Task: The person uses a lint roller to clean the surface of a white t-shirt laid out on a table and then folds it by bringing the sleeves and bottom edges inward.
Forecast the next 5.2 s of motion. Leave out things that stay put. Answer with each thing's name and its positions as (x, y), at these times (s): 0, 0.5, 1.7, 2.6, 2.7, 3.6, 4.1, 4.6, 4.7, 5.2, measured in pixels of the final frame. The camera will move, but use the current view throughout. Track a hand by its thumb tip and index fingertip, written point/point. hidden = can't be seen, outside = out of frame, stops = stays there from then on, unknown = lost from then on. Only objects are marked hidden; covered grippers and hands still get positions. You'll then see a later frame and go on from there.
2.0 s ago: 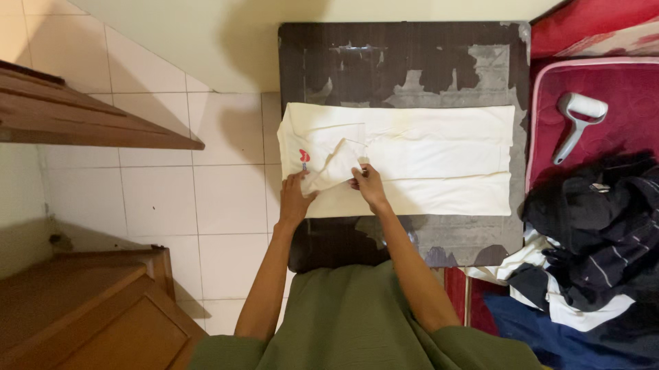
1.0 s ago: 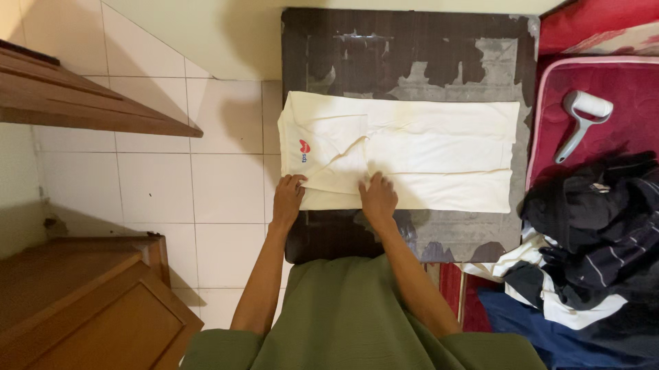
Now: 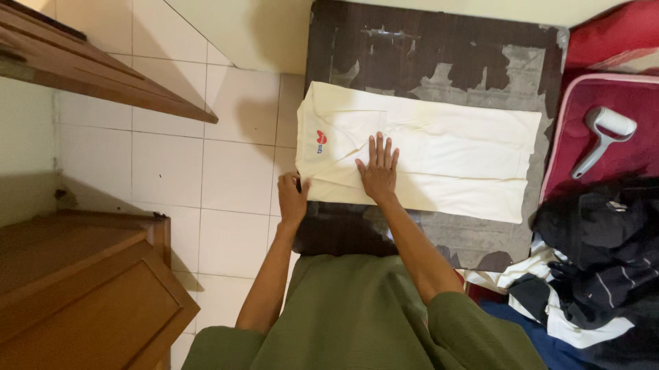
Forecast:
white printed t-shirt: (415, 155) (414, 155) (423, 140) (416, 139) (408, 139) (372, 137) (367, 137) (365, 145) (369, 148) (361, 157)
left hand: (310, 183)/(298, 177) (310, 190)/(305, 182) (520, 144)/(529, 131) (509, 130)/(510, 110) (496, 124)/(489, 112) (393, 111)/(388, 97) (385, 118)/(388, 98) (418, 213)/(419, 208) (427, 224)/(424, 218) (422, 214)/(422, 212)
right hand: (356, 160)/(373, 137) (338, 179)/(349, 154) (499, 192)/(522, 186) (494, 186)/(501, 185) (487, 182)/(493, 180) (387, 174)/(397, 173) (374, 174)/(379, 171) (451, 111)/(454, 112) (446, 109)/(451, 107) (433, 110)/(439, 108)

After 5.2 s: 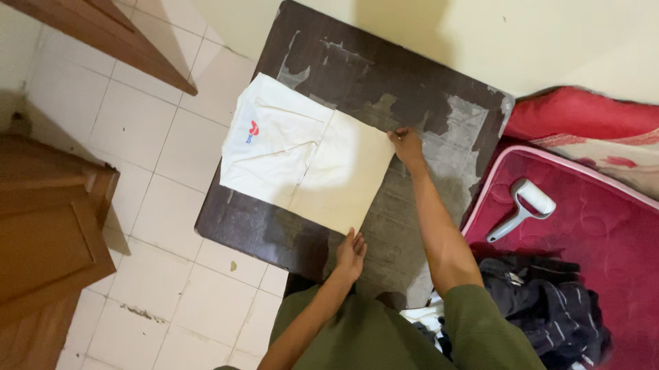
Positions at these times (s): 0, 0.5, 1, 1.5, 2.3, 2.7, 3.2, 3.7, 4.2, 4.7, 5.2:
white printed t-shirt: (305, 156) (315, 159) (339, 194) (342, 231) (339, 241) (349, 215) (357, 196) stops
left hand: (352, 231)/(356, 230) (342, 238)/(342, 238) (302, 262)/(297, 253) (273, 268)/(275, 262) (274, 240)/(277, 230) (314, 167)/(317, 165) (324, 148)/(322, 141) (312, 189)/(304, 173) (308, 195)/(306, 175) (341, 214)/(349, 192) (346, 187)/(352, 163)
right hand: (390, 132)/(397, 132) (403, 162)/(407, 159) (390, 256)/(396, 255) (361, 309)/(365, 302) (388, 298)/(392, 291) (417, 217)/(416, 215) (421, 186)/(428, 188) (407, 211)/(420, 218) (409, 216)/(419, 219) (365, 210)/(386, 195) (371, 186)/(391, 168)

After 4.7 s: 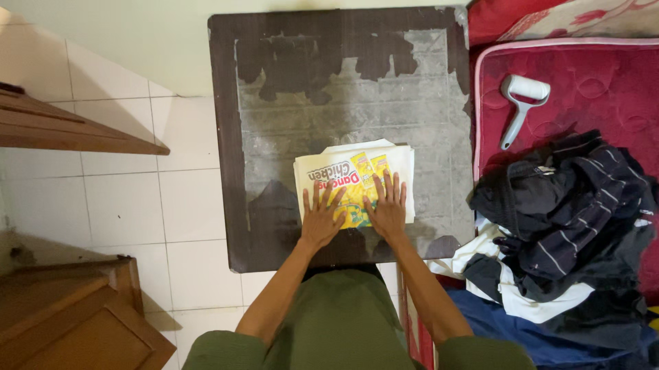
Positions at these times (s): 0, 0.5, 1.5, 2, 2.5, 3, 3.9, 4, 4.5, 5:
white printed t-shirt: (354, 186) (354, 186) (354, 186) (353, 187) (359, 197) (366, 202) (371, 199) (376, 200) (378, 209) (383, 206)
left hand: (345, 212)/(343, 188) (338, 186)/(332, 162) (305, 192)/(295, 175) (307, 204)/(294, 189) (301, 194)/(299, 183) (301, 198)/(300, 187) (328, 198)/(347, 194) (320, 201)/(334, 197) (332, 216)/(324, 208) (342, 211)/(331, 192)
right hand: (365, 197)/(377, 176) (360, 174)/(369, 149) (376, 167)/(389, 145) (377, 167)/(391, 146) (316, 204)/(323, 189) (329, 202)/(334, 199) (410, 206)/(401, 197) (425, 202)/(416, 195) (429, 211)/(435, 209) (435, 198)/(442, 191)

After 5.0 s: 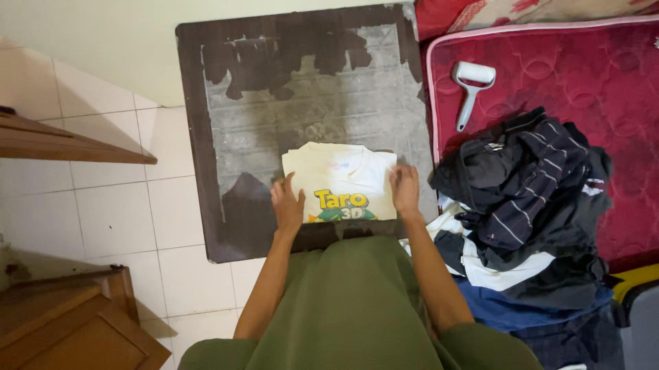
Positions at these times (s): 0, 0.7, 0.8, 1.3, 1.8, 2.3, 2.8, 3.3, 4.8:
left hand: (302, 192)/(291, 174) (315, 164)/(317, 150) (309, 157)/(310, 143) (305, 141)/(301, 139) (327, 168)/(329, 162) (281, 167)/(276, 166) (286, 156)/(283, 154) (292, 208)/(287, 208) (286, 177)/(277, 167)
right hand: (391, 176)/(397, 169) (387, 145)/(390, 144) (384, 145)/(387, 143) (373, 142)/(378, 141) (351, 168)/(352, 161) (391, 160)/(398, 158) (393, 152)/(401, 150) (391, 200)/(397, 203) (396, 152)/(403, 155)

